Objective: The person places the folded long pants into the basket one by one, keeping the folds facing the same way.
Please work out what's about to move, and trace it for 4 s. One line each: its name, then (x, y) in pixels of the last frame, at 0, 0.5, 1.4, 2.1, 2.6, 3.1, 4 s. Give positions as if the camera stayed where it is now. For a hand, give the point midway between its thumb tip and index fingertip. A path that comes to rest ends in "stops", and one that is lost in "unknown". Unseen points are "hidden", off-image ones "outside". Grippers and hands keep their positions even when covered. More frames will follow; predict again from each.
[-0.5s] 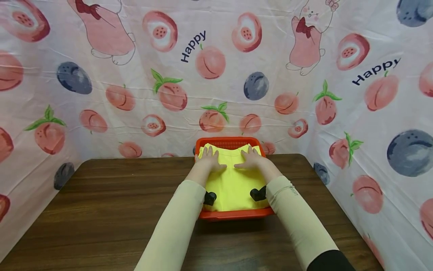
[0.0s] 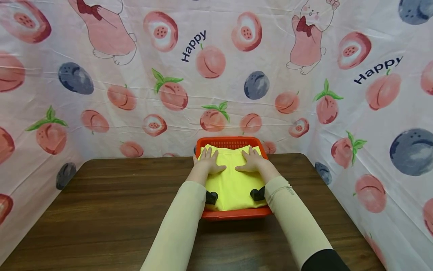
left hand: (213, 158) (213, 158) (210, 159) (219, 177) (217, 185) unknown

